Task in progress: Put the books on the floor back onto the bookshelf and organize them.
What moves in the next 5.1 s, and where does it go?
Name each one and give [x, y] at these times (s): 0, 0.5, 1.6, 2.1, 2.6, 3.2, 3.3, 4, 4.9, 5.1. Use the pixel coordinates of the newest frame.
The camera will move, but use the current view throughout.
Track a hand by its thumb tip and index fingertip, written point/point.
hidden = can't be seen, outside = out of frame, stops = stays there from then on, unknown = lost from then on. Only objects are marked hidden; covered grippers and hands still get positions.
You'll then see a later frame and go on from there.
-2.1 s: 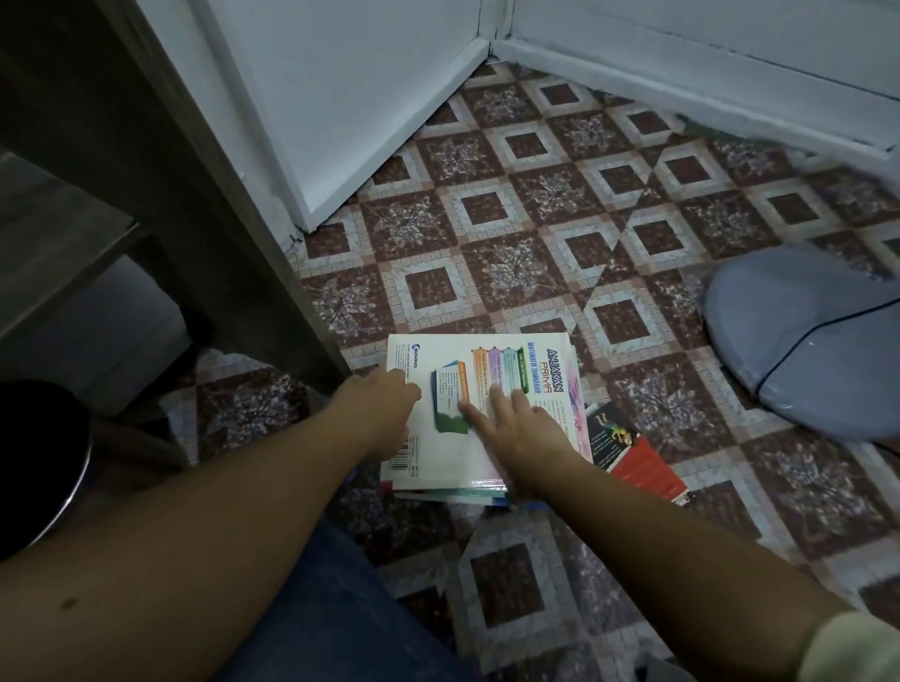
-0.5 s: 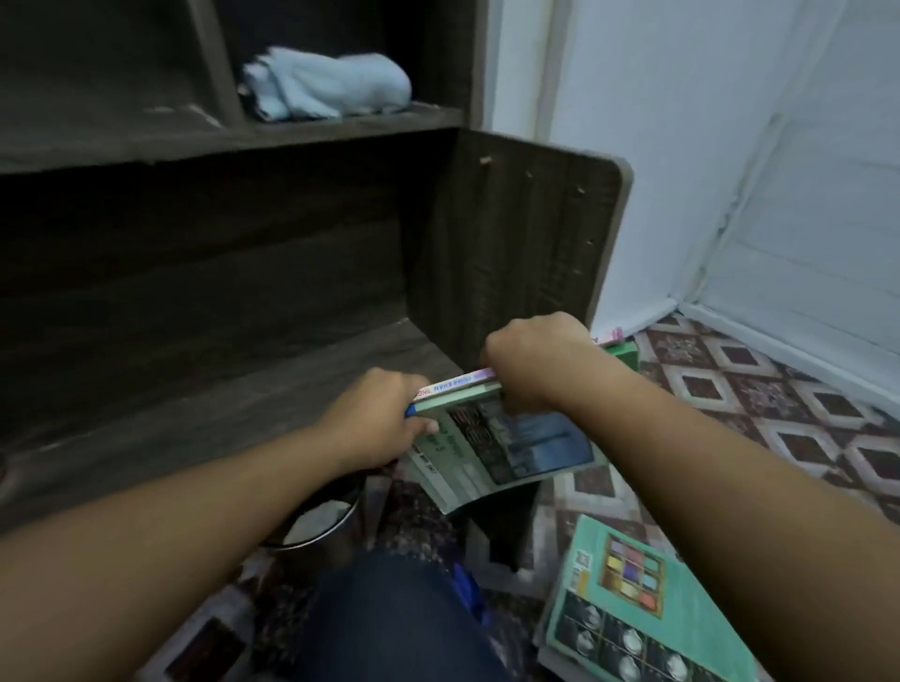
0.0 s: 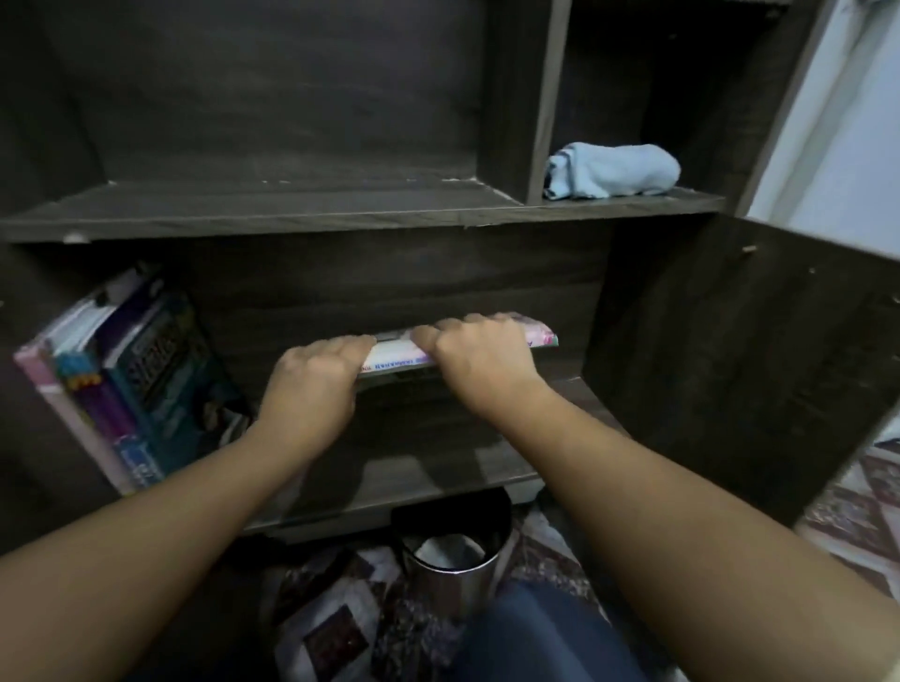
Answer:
white and pink Anjakan Prima workbook: [415, 350] [387, 452] [393, 447] stops
light green workbook: [401, 374] [382, 509] hidden hidden hidden hidden hidden hidden hidden hidden
left hand: [348, 391]/[367, 351] [317, 500]/[350, 460] [565, 519]/[563, 481] outside/[825, 657] outside outside outside outside outside outside
right hand: [436, 345]/[420, 329] [427, 497]/[390, 464] [617, 535]/[606, 508] outside outside outside outside outside outside outside

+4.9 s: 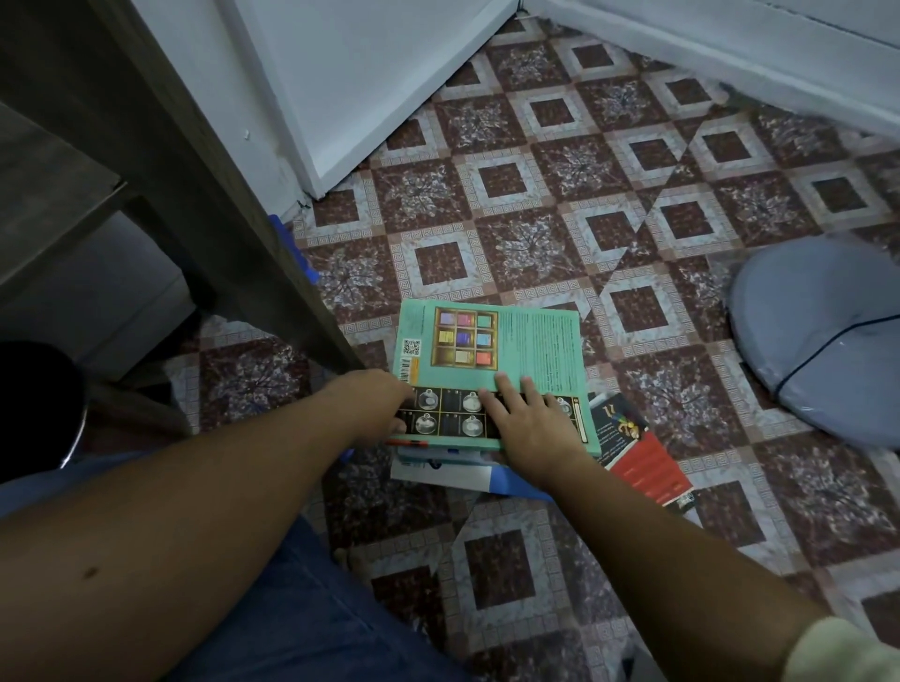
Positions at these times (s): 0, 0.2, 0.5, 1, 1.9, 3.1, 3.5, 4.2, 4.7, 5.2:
teal OMG workbook: [492, 375] [492, 377] [493, 354] [450, 267] hidden outside outside stops
blue Pantas Bahasa Melayu book: [471, 424] [467, 420] [461, 414] [368, 302] hidden hidden hidden hidden hidden hidden
green Concise book bundled with a white book: hidden hidden [475, 412] [475, 412] [475, 412] [475, 412] [475, 412] [475, 412] [475, 412] [490, 393]
left hand: [407, 423]/[414, 396] [408, 428]/[414, 400] [422, 439]/[424, 391] [323, 323]/[309, 290] unknown
right hand: [487, 451]/[484, 380] [506, 445]/[485, 381] [501, 412]/[490, 390] [354, 307]/[362, 277] unknown

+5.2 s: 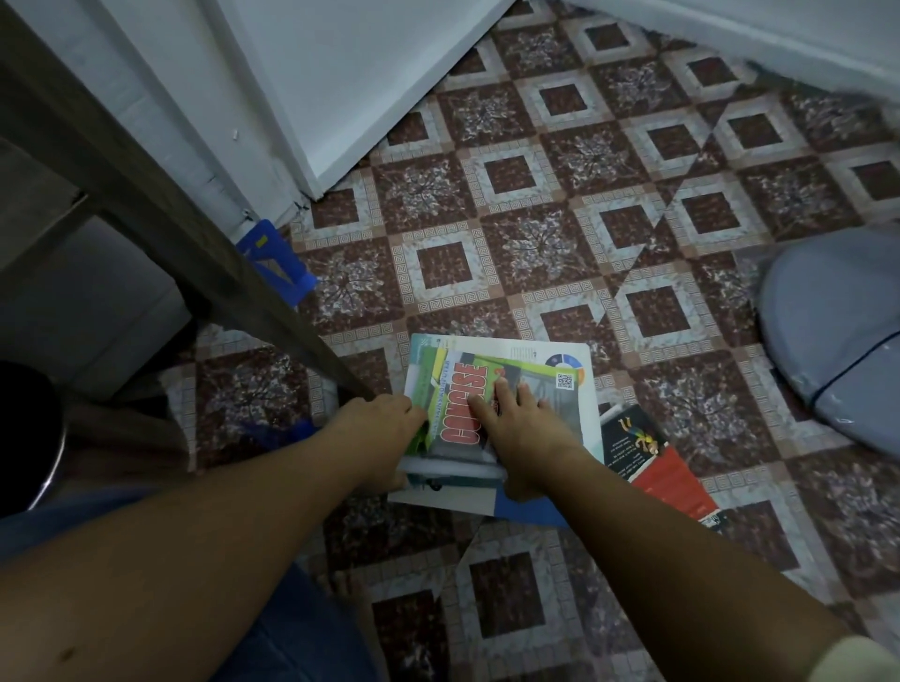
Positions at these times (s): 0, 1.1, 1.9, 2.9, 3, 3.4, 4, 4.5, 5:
green Concise book bundled with a white book: [492, 415] [56, 311] outside outside outside outside outside outside outside
left hand: [414, 475]/[427, 410] outside outside outside outside outside outside outside outside
right hand: [513, 485]/[474, 389] outside outside outside outside outside outside outside outside

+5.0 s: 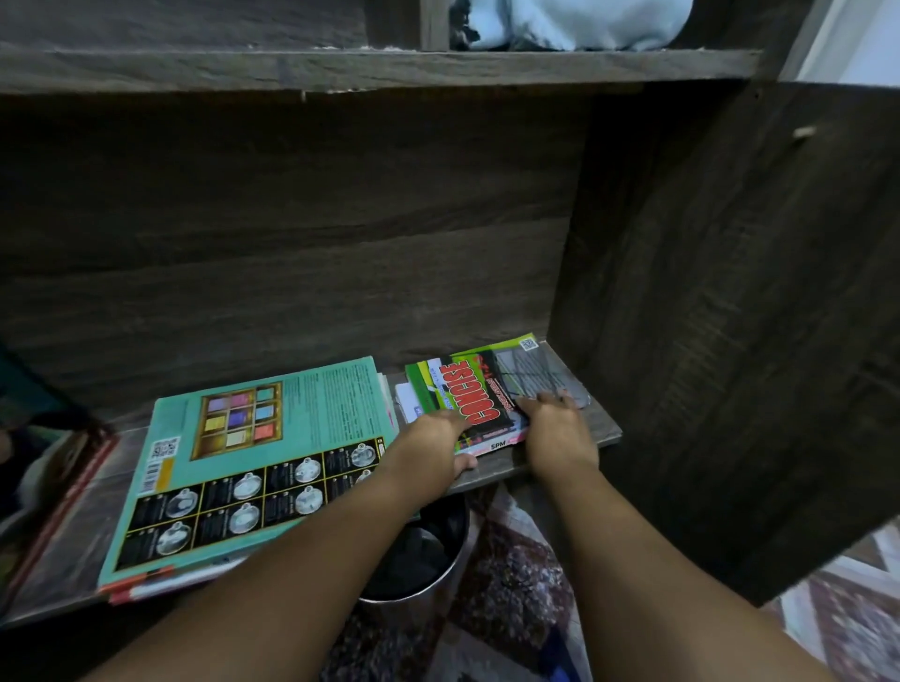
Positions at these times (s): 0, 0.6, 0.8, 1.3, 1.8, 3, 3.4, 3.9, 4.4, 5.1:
teal OMG workbook: [260, 461] [260, 461] [260, 461] [253, 456] [233, 450] [109, 388] [24, 440] outside outside outside
green Concise book bundled with a white book: [489, 394] [490, 401] [456, 424] stops
left hand: [481, 453]/[472, 411] [359, 443]/[345, 415] [288, 485]/[278, 448] [240, 553]/[247, 476] [242, 503]/[250, 450] [87, 455]/outside outside outside outside [208, 499]/[200, 429]
right hand: [537, 423]/[517, 391] [462, 415]/[439, 387] [395, 434]/[373, 408] [353, 528]/[323, 452] [337, 445]/[317, 412] [278, 557]/[267, 486] [274, 559]/[263, 487] [270, 560]/[260, 481] [273, 562]/[257, 482] [348, 528]/[326, 463]

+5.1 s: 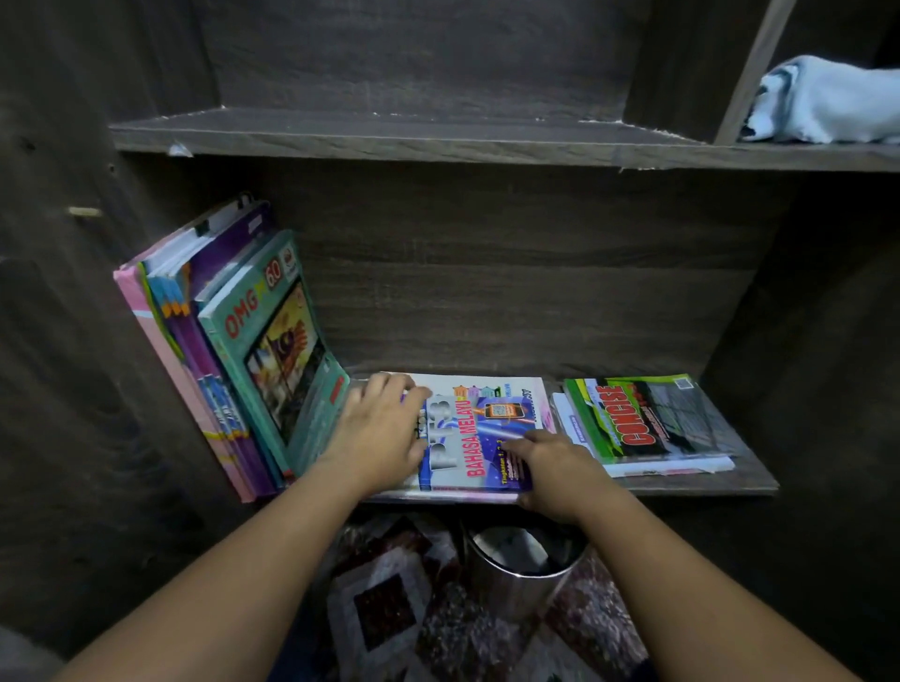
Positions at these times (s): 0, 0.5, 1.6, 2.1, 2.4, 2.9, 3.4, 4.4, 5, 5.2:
white and pink Anjakan Prima workbook: [450, 422] [450, 422] [450, 422] [450, 422] [450, 422] [450, 422] [457, 429] [401, 407] [357, 353] [323, 359]
blue Pantas Bahasa Melayu book: [457, 442] [460, 440] [569, 397] [641, 407] stops
left hand: [429, 438]/[428, 386] [468, 495]/[469, 432] [504, 428]/[534, 380] [626, 450]/[622, 416] [611, 452]/[610, 413] [470, 476]/[461, 442] [467, 496]/[454, 456] [445, 406]/[490, 333] [342, 324]/[318, 319] [302, 321]/[276, 308]
right hand: [518, 492]/[502, 437] [516, 503]/[500, 431] [642, 407]/[612, 372] [681, 437]/[663, 421] [654, 444]/[646, 423] [527, 477]/[524, 445] [523, 490]/[493, 450] [519, 417]/[522, 389] [472, 456]/[472, 447] [463, 467]/[468, 457]

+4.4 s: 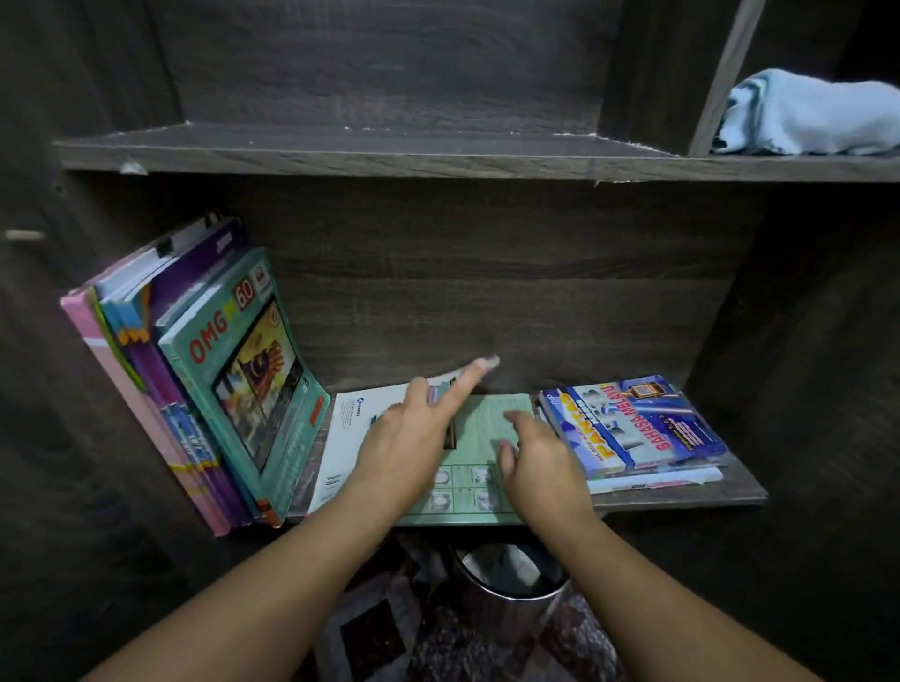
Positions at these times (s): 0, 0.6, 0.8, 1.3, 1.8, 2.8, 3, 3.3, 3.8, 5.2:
white and pink Anjakan Prima workbook: [382, 429] [334, 374] [299, 381] [271, 381] [250, 377] stops
light green workbook: [471, 461] [471, 461] [471, 461] [471, 461] [471, 461] [438, 441] [424, 437] [406, 404] [308, 391] [272, 383]
left hand: [428, 426]/[472, 350] [316, 345]/[290, 342] [274, 344]/[245, 331] [220, 368]/[189, 341] [377, 413]/[364, 365] [482, 475]/[467, 454] [460, 449]/[455, 432] [407, 416]/[406, 406] [279, 356]/[238, 298] [421, 382]/[418, 347]
right hand: [504, 435]/[507, 406] [457, 477]/[458, 468] [448, 489]/[454, 478] [452, 499]/[453, 489] [486, 484]/[486, 469] [525, 461]/[516, 440] [511, 438]/[512, 386] [500, 456]/[498, 411] [463, 493]/[457, 469] [542, 439]/[537, 405]

